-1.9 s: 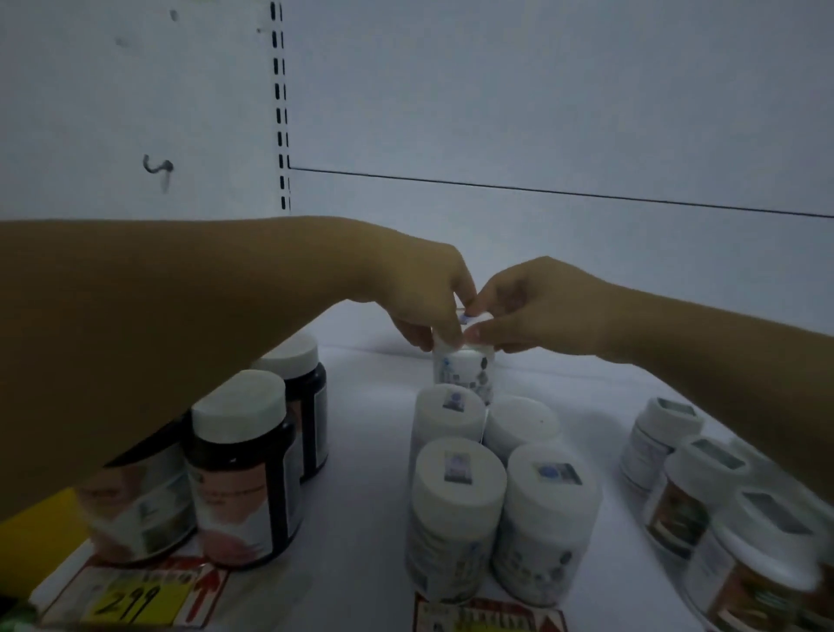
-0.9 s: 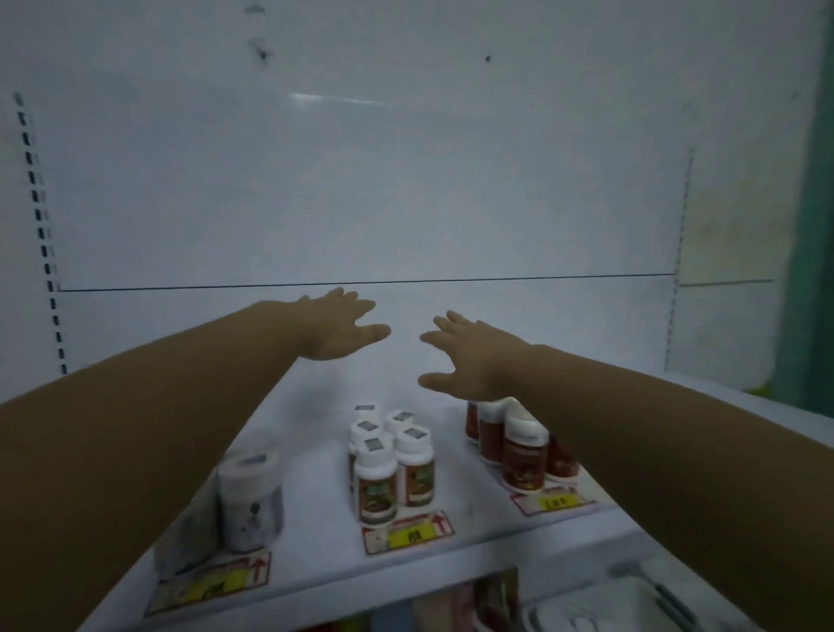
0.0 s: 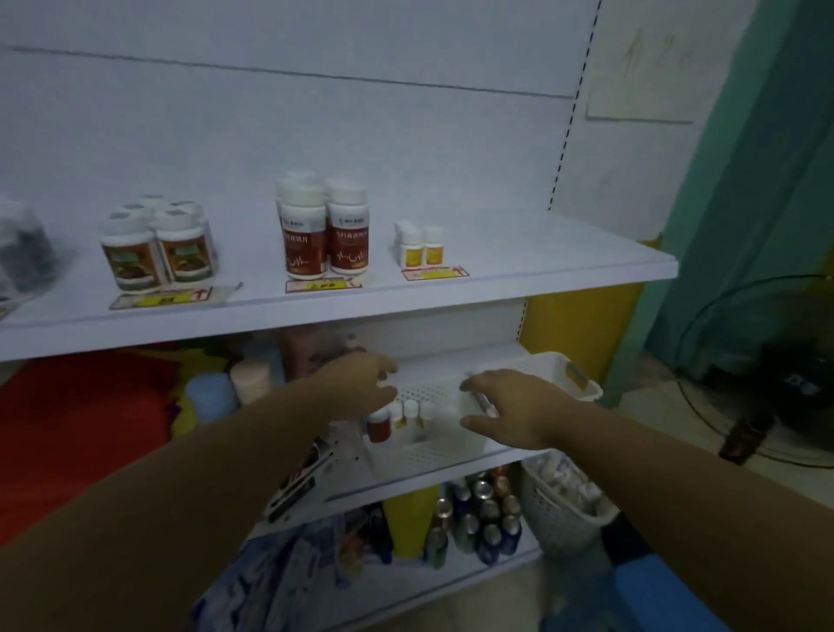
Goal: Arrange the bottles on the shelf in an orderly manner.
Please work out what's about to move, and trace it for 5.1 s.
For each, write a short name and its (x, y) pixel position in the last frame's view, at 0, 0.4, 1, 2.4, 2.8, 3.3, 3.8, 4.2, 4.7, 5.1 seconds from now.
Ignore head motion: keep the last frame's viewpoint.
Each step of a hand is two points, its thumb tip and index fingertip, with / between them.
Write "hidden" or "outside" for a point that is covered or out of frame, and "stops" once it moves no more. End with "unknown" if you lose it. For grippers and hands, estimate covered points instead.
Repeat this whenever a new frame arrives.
small white bottle with yellow label: (396, 416) (396, 416) hidden (443, 193) (402, 194) (398, 219) stops
small white bottle with yellow label: (426, 414) (426, 414) (429, 414) (506, 215) (439, 224) (430, 223) stops
left hand: (396, 389)/(394, 368) (401, 418)/(406, 404) (411, 414)/(407, 401) (463, 169)/(445, 176) (413, 176)/(401, 175) (413, 214)/(396, 216) (485, 181)/(457, 158) (525, 305)/(501, 304) (405, 418)/(389, 384) (395, 409)/(371, 393)
right hand: (457, 415)/(458, 378) (441, 420)/(444, 399) (421, 415)/(425, 412) (500, 210)/(501, 196) (437, 219)/(430, 213) (436, 228)/(420, 220) (479, 222)/(471, 188) (545, 342)/(530, 335) (449, 426)/(433, 404) (407, 418)/(395, 396)

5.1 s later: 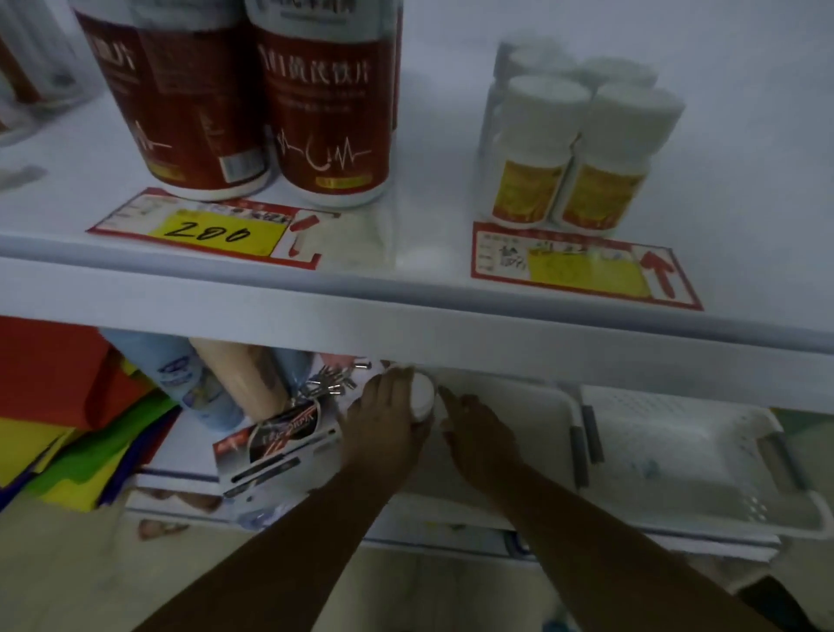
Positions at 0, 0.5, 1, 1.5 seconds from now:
small white bottle with yellow label: (457, 422) (471, 431) (725, 561) hidden
white bottle with dark red label: (418, 399) (415, 400) (558, 556) (598, 525)
left hand: (431, 411)/(407, 370) (434, 424)/(422, 378) outside/(688, 556) unknown
right hand: (447, 423)/(443, 380) (463, 422)/(474, 400) (699, 505)/(671, 498) unknown

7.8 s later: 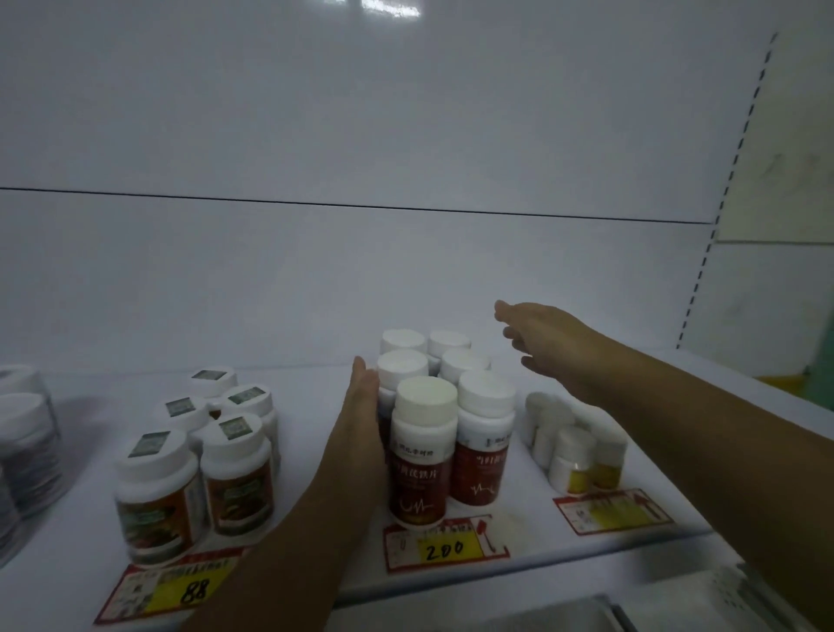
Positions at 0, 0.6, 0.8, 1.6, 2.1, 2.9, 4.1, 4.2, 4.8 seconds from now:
left hand: (371, 361)/(384, 361) (268, 323)/(265, 288) (172, 362)/(190, 324) (202, 419)/(187, 371) (190, 421)/(174, 374) (205, 417)/(190, 372) outside outside outside
right hand: (491, 299)/(498, 310) (435, 264)/(413, 271) (348, 301)/(335, 297) (226, 410)/(223, 394) (226, 410)/(234, 394) (181, 370)/(209, 384) outside/(11, 349) outside outside

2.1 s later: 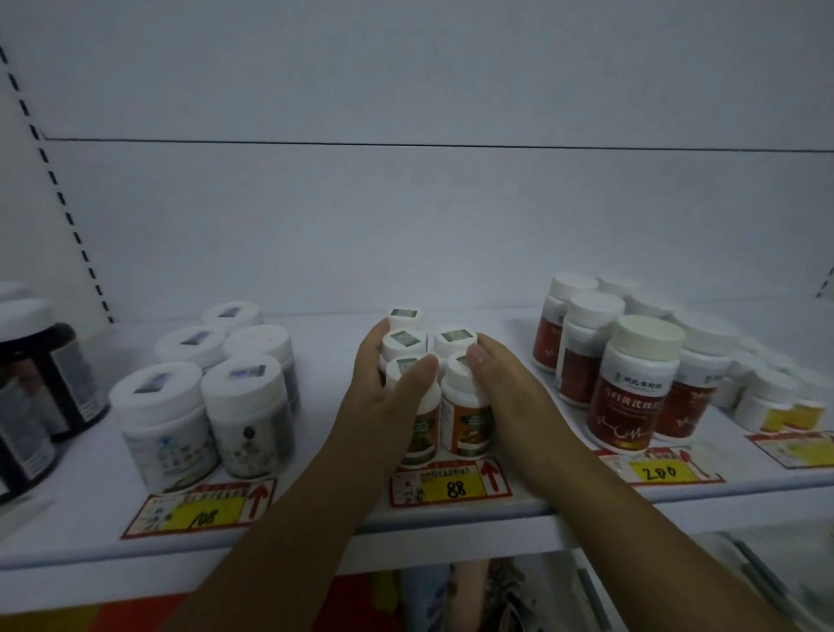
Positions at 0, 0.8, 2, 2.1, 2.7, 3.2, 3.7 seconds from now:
white bottle with pale patterned label: (232, 318) (232, 318) (232, 318) (232, 318) (232, 318) (202, 318) outside
left hand: (423, 352)/(398, 311) (431, 350)/(397, 311) (133, 320)/(160, 310) (136, 329)/(210, 331) (144, 338)/(208, 329) (150, 330)/(217, 330) outside
right hand: (469, 342)/(444, 331) (381, 309)/(392, 323) (239, 317)/(265, 287) (249, 325)/(247, 314) (202, 262)/(219, 257) (201, 303)/(216, 300) outside

